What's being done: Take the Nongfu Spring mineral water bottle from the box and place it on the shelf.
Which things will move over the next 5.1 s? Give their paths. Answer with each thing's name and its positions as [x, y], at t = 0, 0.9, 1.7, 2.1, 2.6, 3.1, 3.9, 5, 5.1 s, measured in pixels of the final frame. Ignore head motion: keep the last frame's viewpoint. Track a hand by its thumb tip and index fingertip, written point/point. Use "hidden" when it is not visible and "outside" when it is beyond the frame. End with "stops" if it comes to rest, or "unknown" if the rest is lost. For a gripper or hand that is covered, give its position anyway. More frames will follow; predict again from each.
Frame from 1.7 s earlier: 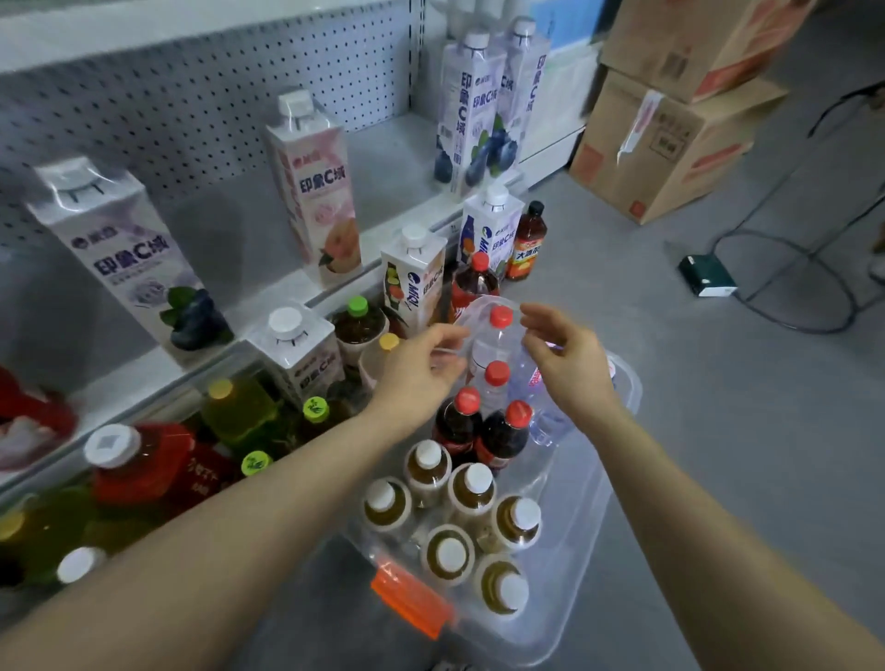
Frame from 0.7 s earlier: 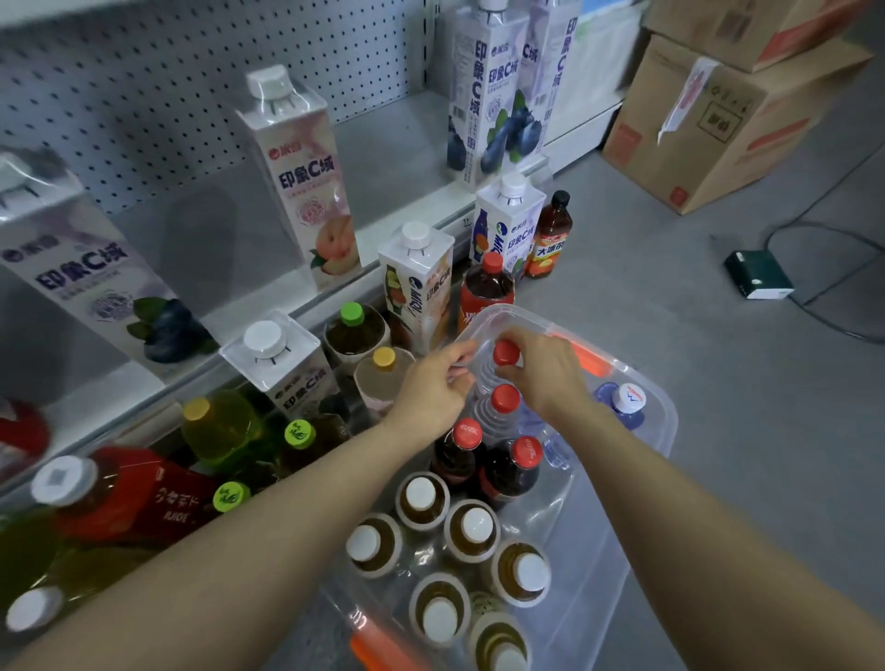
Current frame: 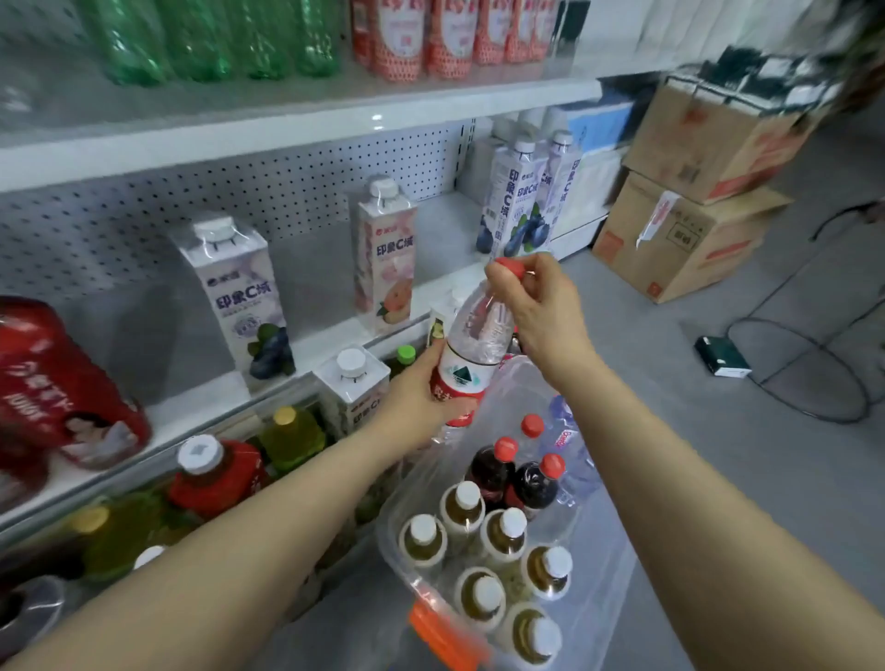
red-capped Nongfu Spring water bottle: [473, 349] [113, 266] hidden hidden hidden hidden hidden hidden hidden
left hand: [486, 403]/[470, 345] [147, 383]/[186, 299] unknown
right hand: [487, 264]/[501, 277] [69, 204]/[211, 239] unknown

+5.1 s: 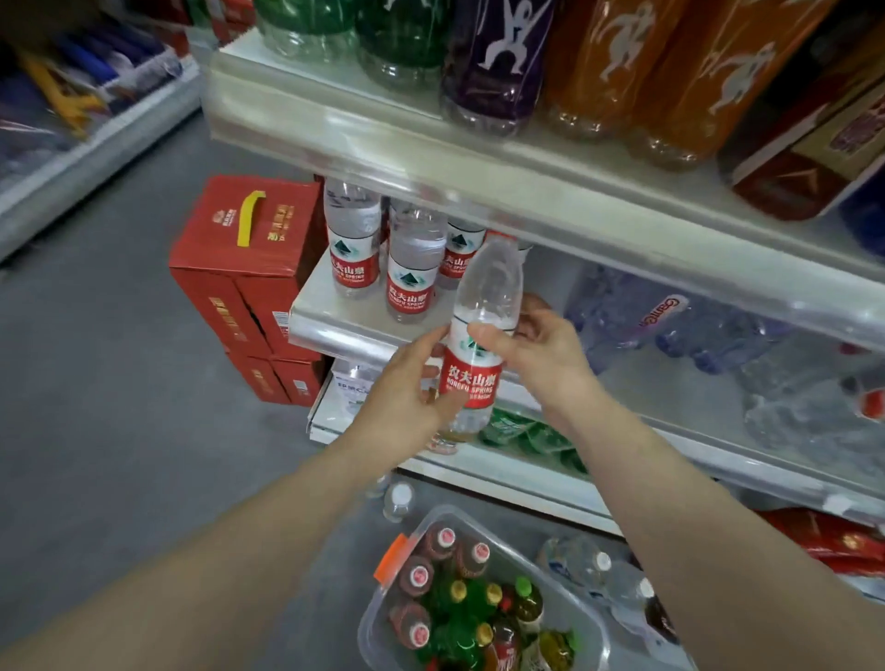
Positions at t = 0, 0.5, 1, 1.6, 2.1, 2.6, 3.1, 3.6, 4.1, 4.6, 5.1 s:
red-capped Nongfu Spring water bottle: [478, 344] [473, 287] [472, 278] [464, 282] stops
left hand: [467, 390]/[453, 322] [453, 351]/[463, 309] [456, 353]/[457, 311] [496, 427]/[502, 371] outside unknown
right hand: [470, 333]/[489, 306] [464, 300]/[487, 256] [464, 290]/[487, 246] [532, 424]/[545, 360] outside unknown

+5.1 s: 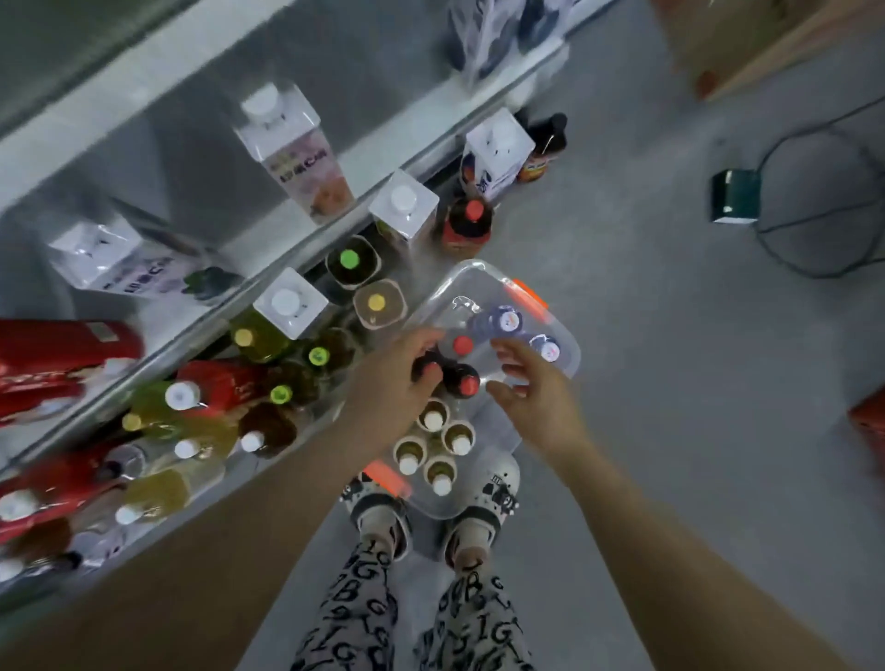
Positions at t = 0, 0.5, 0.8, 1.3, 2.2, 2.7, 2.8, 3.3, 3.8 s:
left hand: [438, 369]/[445, 333] [450, 354]/[454, 328] [449, 346]/[457, 328] [443, 361]/[458, 332] outside/[478, 551] unknown
right hand: [488, 383]/[491, 347] [464, 362]/[465, 337] [451, 352]/[458, 328] [460, 353]/[461, 332] unknown

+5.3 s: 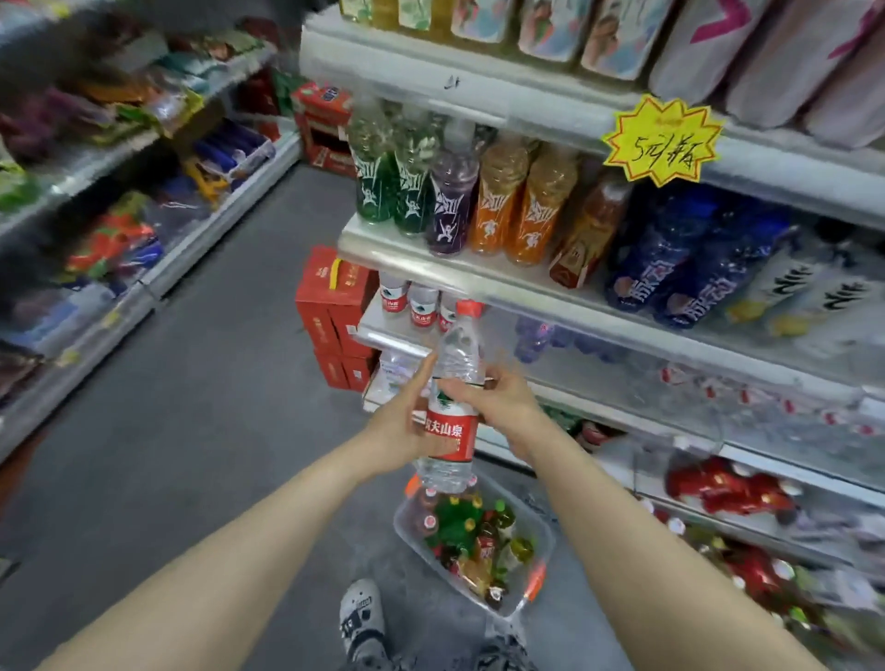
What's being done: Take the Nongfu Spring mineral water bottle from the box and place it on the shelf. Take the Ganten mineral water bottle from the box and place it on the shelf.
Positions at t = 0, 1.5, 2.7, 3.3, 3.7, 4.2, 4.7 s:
red-capped Nongfu Spring water bottle: [454, 400] [482, 319] [482, 320] [482, 320] [482, 320] [482, 320] hidden
left hand: [458, 445]/[440, 349] [471, 360]/[476, 336] [469, 367]/[469, 340] [501, 432]/[512, 406] [608, 531]/[631, 503] outside outside
right hand: [435, 388]/[456, 376] [465, 311]/[485, 302] [481, 359]/[497, 335] [529, 446]/[538, 417] [641, 559]/[653, 520] outside outside

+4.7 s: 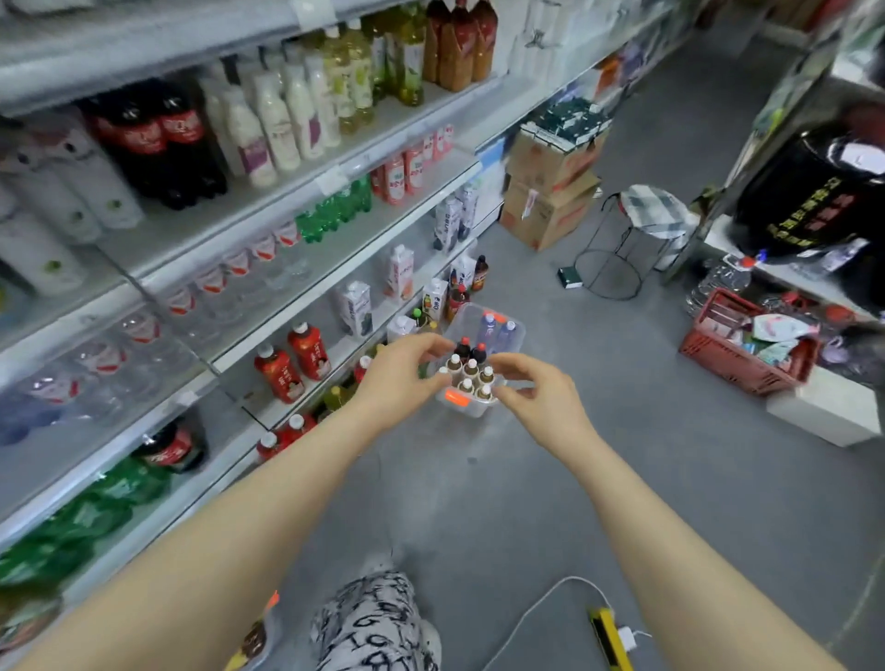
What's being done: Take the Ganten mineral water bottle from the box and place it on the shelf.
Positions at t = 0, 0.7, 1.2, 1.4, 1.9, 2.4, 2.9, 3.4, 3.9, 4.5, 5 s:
purple-tinted Ganten water bottle: [487, 329] [487, 329] [487, 329] [487, 329] [487, 329] [486, 328] [485, 330] [489, 296] [499, 263] [507, 231] [472, 252]
left hand: [451, 379]/[454, 348] [533, 248]/[537, 232] [530, 226]/[526, 217] [517, 237]/[513, 230] [485, 299]/[485, 288] [480, 322]/[480, 317] [478, 334]/[479, 326] [488, 312]/[481, 298] [508, 273]/[497, 257] [533, 238]/[502, 218] [504, 260]/[465, 235]
right hand: [499, 390]/[486, 367] [569, 249]/[559, 232] [553, 227]/[545, 218] [540, 247]/[531, 239] [506, 301]/[499, 293] [488, 327]/[487, 318] [483, 329]/[485, 320] [487, 278]/[491, 276] [502, 262]/[499, 250] [509, 228]/[506, 213] [471, 247]/[457, 223]

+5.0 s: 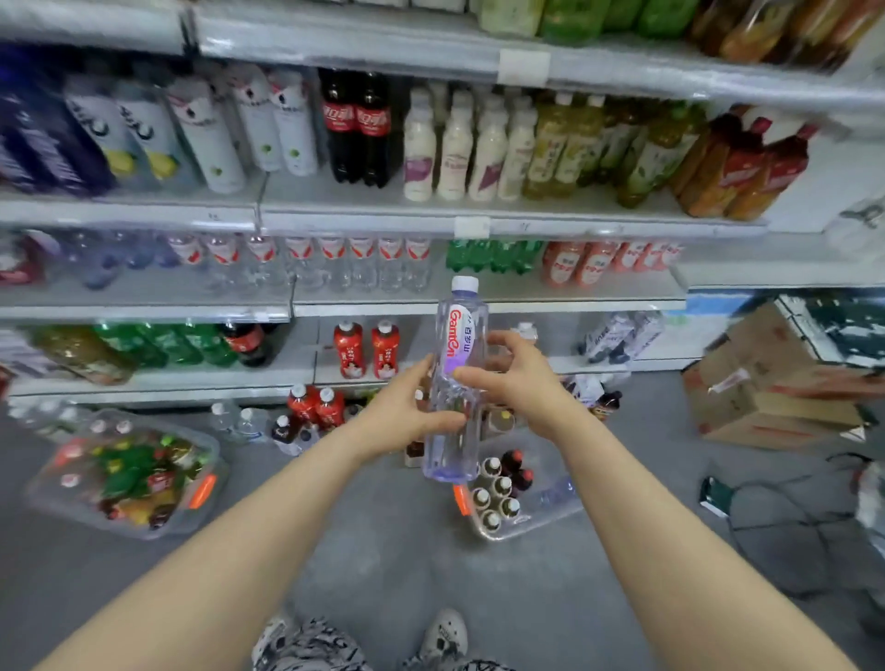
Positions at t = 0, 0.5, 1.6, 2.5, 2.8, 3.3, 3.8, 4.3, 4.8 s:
purple-tinted Ganten water bottle: [458, 380] [129, 370] [54, 308] [92, 254] [94, 253] [92, 253] [92, 253] hidden hidden
left hand: [472, 418]/[462, 357] [138, 410]/[135, 344] [61, 332]/[50, 289] [95, 287]/[78, 257] [109, 294]/[83, 258] [111, 298]/[92, 263] [136, 347]/[146, 329] [281, 412]/[290, 395] [421, 461]/[435, 448]
right hand: [454, 375]/[476, 340] [130, 366]/[171, 325] [45, 315]/[83, 294] [96, 263]/[106, 234] [91, 263]/[102, 236] [96, 270]/[118, 237] [159, 336]/[165, 312] [301, 406]/[309, 385] [437, 478]/[450, 456]

